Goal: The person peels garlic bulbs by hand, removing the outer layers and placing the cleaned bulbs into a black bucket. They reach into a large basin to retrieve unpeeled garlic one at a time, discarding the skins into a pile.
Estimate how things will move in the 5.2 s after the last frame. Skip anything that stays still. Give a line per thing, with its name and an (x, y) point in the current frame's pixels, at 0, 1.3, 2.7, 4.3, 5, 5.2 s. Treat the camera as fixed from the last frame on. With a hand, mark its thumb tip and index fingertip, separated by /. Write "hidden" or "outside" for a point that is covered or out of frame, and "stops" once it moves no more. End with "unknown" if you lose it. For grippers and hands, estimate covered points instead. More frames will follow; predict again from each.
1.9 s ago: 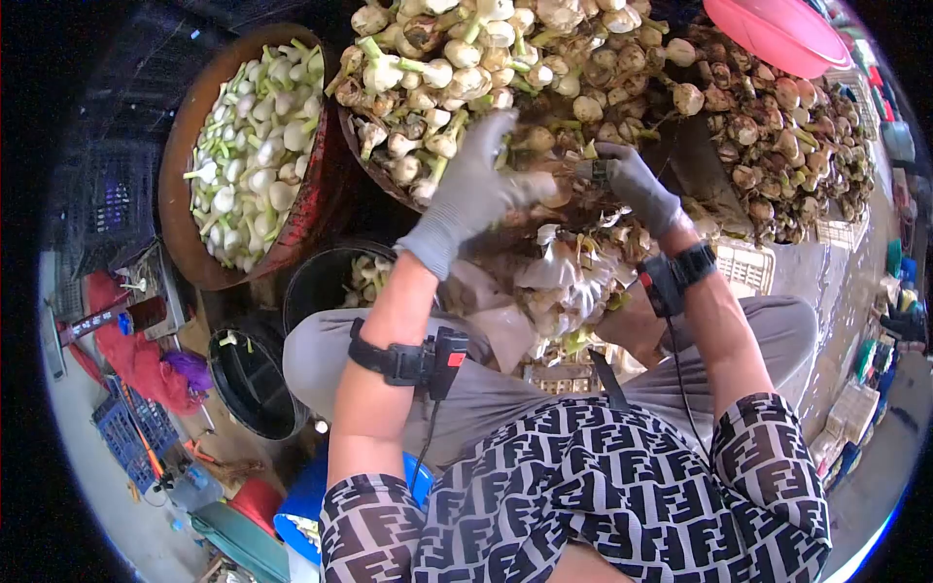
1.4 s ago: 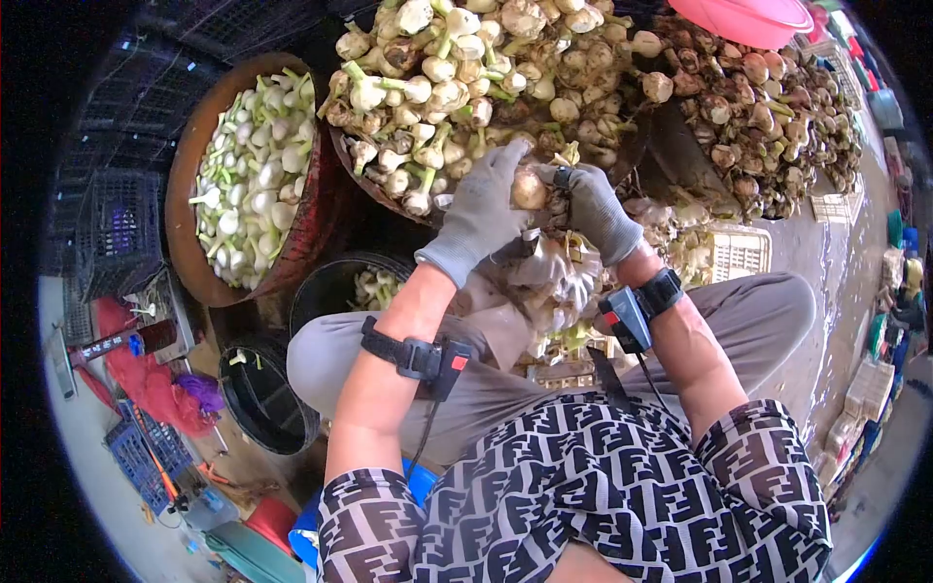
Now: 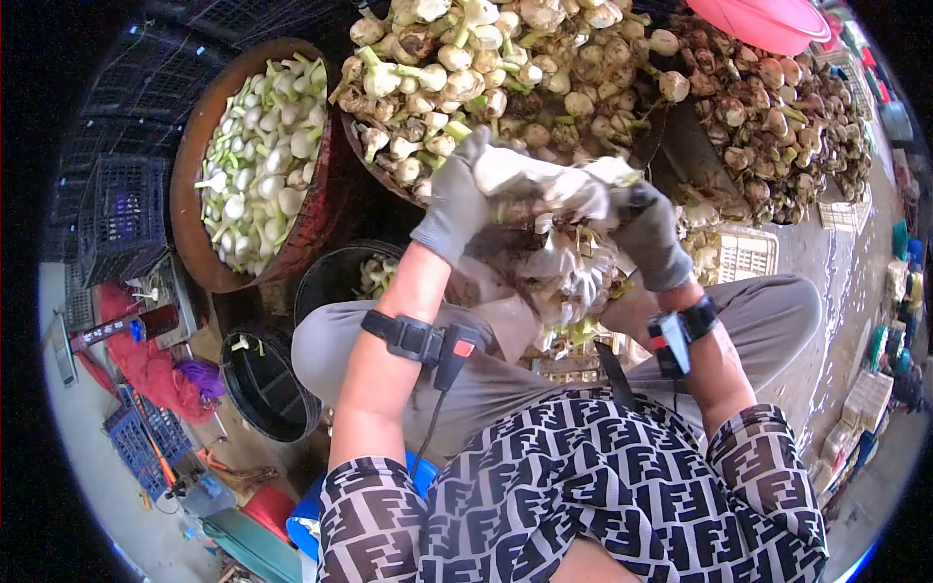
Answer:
small paring knife: hidden hidden (575, 169) hidden (532, 129) (534, 134)
large round garlic bulb: hidden (545, 169) (537, 161) (530, 152) (488, 120) (439, 99)
left hand: (478, 130)/(509, 138) (521, 138)/(485, 109) (522, 134)/(541, 142) (499, 145)/(504, 125) (433, 111)/(455, 102) (389, 104)/(403, 96)
right hand: (597, 206)/(594, 184) (555, 145)/(551, 149) (569, 163)/(562, 150) (636, 220)/(629, 216) (522, 123)/(514, 127) (530, 127)/(524, 128)

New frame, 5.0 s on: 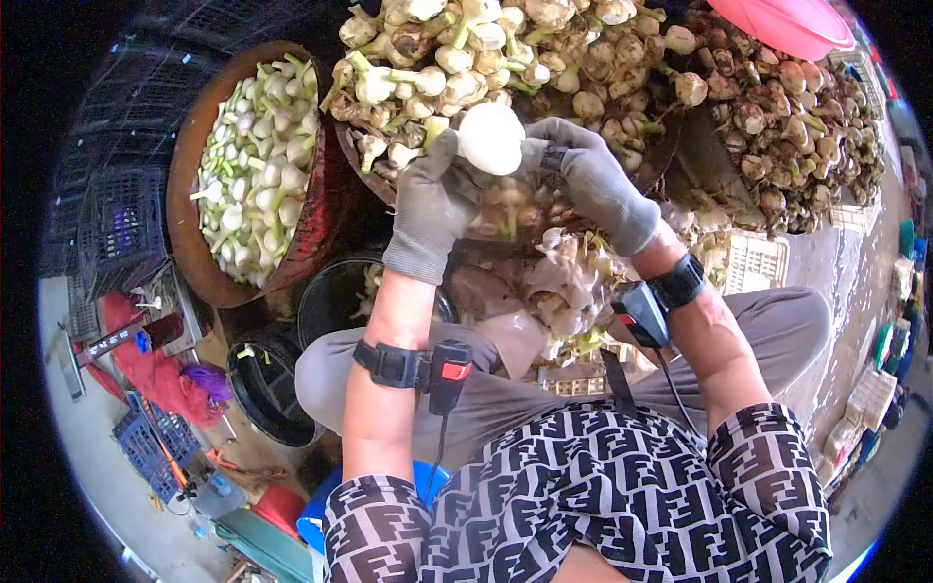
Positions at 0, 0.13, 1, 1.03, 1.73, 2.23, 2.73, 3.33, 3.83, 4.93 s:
small paring knife: (541, 153) (542, 156) (549, 168) (550, 170) (577, 192) hidden hidden hidden hidden hidden
large round garlic bulb: (491, 138) (436, 114) hidden hidden hidden hidden hidden hidden hidden hidden
garlic bulb with green stem: hidden hidden (530, 180) (531, 182) (531, 170) (553, 178) (552, 192) (521, 169) (510, 176) hidden
left hand: (429, 131)/(454, 117) (379, 125)/(396, 111) (535, 195)/(509, 138) (539, 204)/(515, 144) (532, 164)/(540, 162) (534, 163)/(520, 159) (530, 177)/(532, 168) (488, 162)/(509, 150) (479, 167)/(497, 162) (390, 121)/(416, 111)
right hand: (530, 147)/(521, 149) (538, 145)/(532, 145) (543, 168)/(549, 174) (542, 168)/(547, 176) (566, 187)/(562, 170) (580, 201)/(575, 191) (615, 222)/(618, 210) (615, 258)/(614, 220) (587, 289)/(585, 269) (572, 159)/(583, 159)

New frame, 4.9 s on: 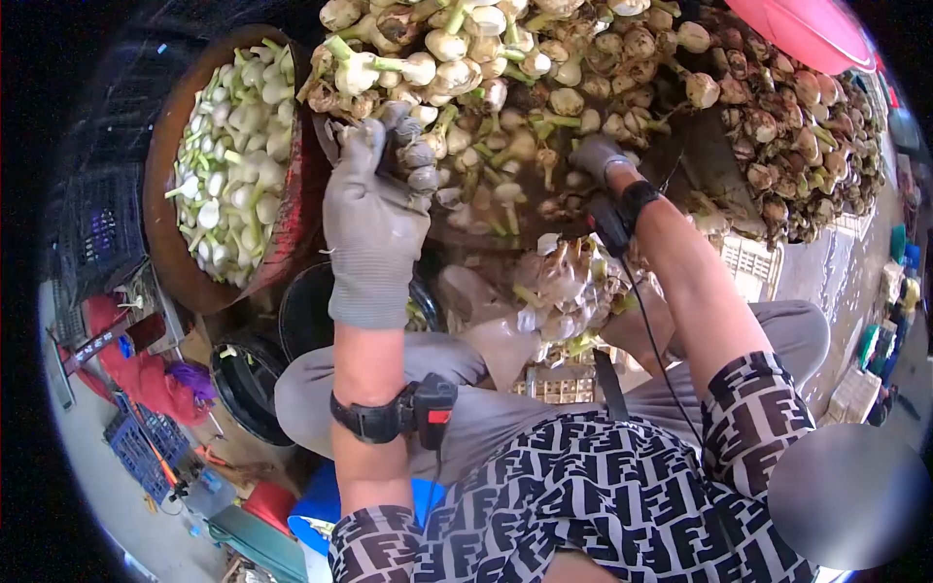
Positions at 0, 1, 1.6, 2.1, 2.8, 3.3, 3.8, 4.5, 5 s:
small paring knife: hidden (583, 211) (582, 241) hidden hidden (633, 117) hidden hidden (578, 211)
small garlic bulb with stem: hidden (549, 208) (527, 207) (541, 223) (534, 207) (460, 197) hidden hidden hidden
left hand: (369, 125)/(401, 111) (537, 196)/(542, 183) (502, 174)/(523, 179) (498, 169)/(500, 167) (482, 186)/(490, 183) (403, 184)/(419, 182) (492, 204)/(477, 193) (552, 229)/(522, 157) (554, 237)/(533, 175)
right hand: (569, 156)/(580, 156) (572, 221)/(569, 204) (566, 240)/(556, 215) (582, 241)/(569, 212) (597, 247)/(611, 207) (655, 168)/(643, 150) (555, 200)/(552, 195) (582, 171)/(567, 170) (568, 207)/(560, 200)

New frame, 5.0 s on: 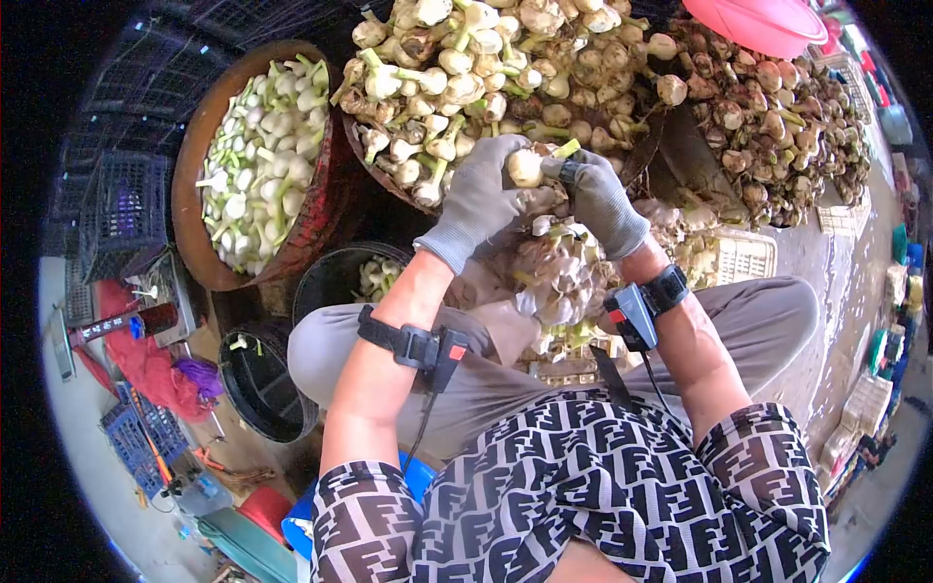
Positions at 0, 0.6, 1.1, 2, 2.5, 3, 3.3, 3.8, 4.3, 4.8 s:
small paring knife: (557, 169) (557, 180) (565, 185) (566, 180) (566, 178) (562, 189) (579, 189) hidden hidden hidden
small round garlic bulb: (525, 168) (513, 162) (521, 158) (528, 179) (538, 178) (527, 167) (527, 172) (521, 160) (534, 198) (534, 174)
left hand: (540, 192)/(520, 143) (493, 143)/(509, 151) (499, 138)/(529, 147) (528, 172)/(536, 157) (542, 197)/(535, 152) (534, 160)/(539, 160) (496, 152)/(507, 149) (498, 149)/(503, 148) (530, 191)/(528, 179) (501, 166)/(512, 164)
right hand: (548, 164)/(543, 163) (545, 174)/(536, 164) (552, 194)/(542, 174) (537, 194)/(551, 167) (563, 175)/(551, 161) (551, 183)/(551, 166) (567, 195)/(561, 179) (580, 248)/(576, 235) (561, 201)/(561, 185) (569, 227)/(570, 220)

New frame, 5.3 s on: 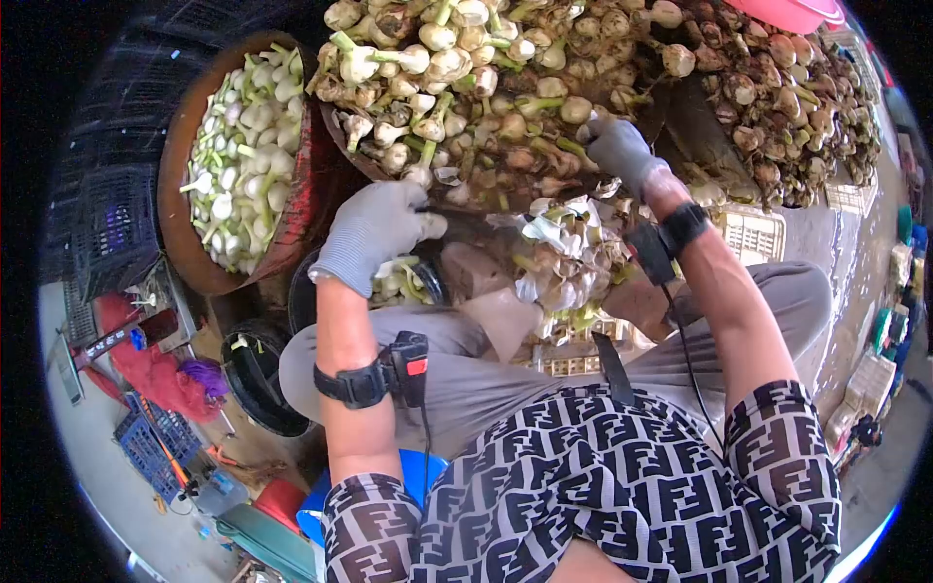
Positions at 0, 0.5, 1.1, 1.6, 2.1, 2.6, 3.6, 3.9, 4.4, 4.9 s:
small paring knife: hidden hidden (563, 162) (570, 174) hidden hidden hidden hidden (580, 137) hidden
large garlic bulb with stem: hidden hidden (525, 167) (522, 170) (517, 168) (505, 173) (515, 135) (535, 146) (303, 51) hidden
left hand: (436, 226)/(416, 212) (482, 174)/(465, 145) (529, 193)/(516, 130) (551, 205)/(520, 132) (495, 130)/(528, 142) (474, 125)/(523, 147) (467, 131)/(476, 131) (497, 136)/(502, 135) (261, 113)/(285, 93) (348, 82)/(386, 73)
right hand: (590, 145)/(584, 141) (545, 148)/(549, 143) (550, 157)/(549, 160) (557, 178)/(543, 184) (551, 177)/(540, 159) (542, 192)/(530, 166) (686, 208)/(684, 194) (616, 158)/(619, 126) (600, 135)/(597, 124) (576, 146)/(581, 136)

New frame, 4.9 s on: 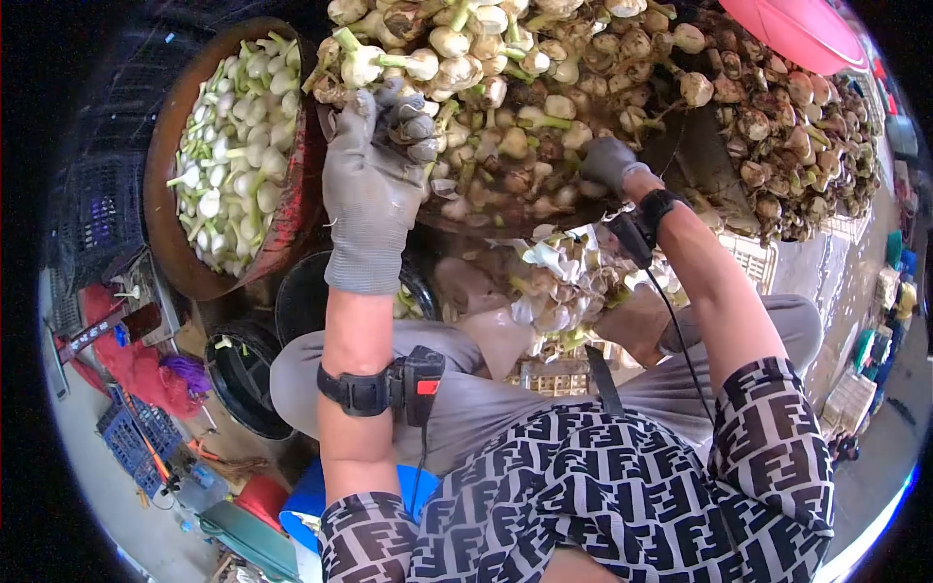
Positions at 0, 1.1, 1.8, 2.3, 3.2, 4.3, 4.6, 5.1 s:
small paring knife: hidden hidden (573, 192) (570, 196) hidden hidden (568, 167) (587, 195)
garlic bulb with long green stem: hidden (545, 185) (528, 187) (521, 182) (527, 207) hidden hidden hidden
left hand: (354, 98)/(397, 89) (523, 172)/(491, 140) (555, 223)/(529, 157) (521, 179)/(518, 156) (519, 179)/(505, 167) (371, 91)/(407, 80) (553, 213)/(516, 136) (549, 199)/(539, 166)
right hand: (583, 169)/(588, 157) (553, 174)/(564, 175) (564, 185)/(556, 194) (562, 194)/(558, 186) (582, 212)/(573, 200) (562, 184)/(566, 176) (576, 161)/(566, 164) (580, 188)/(568, 180)

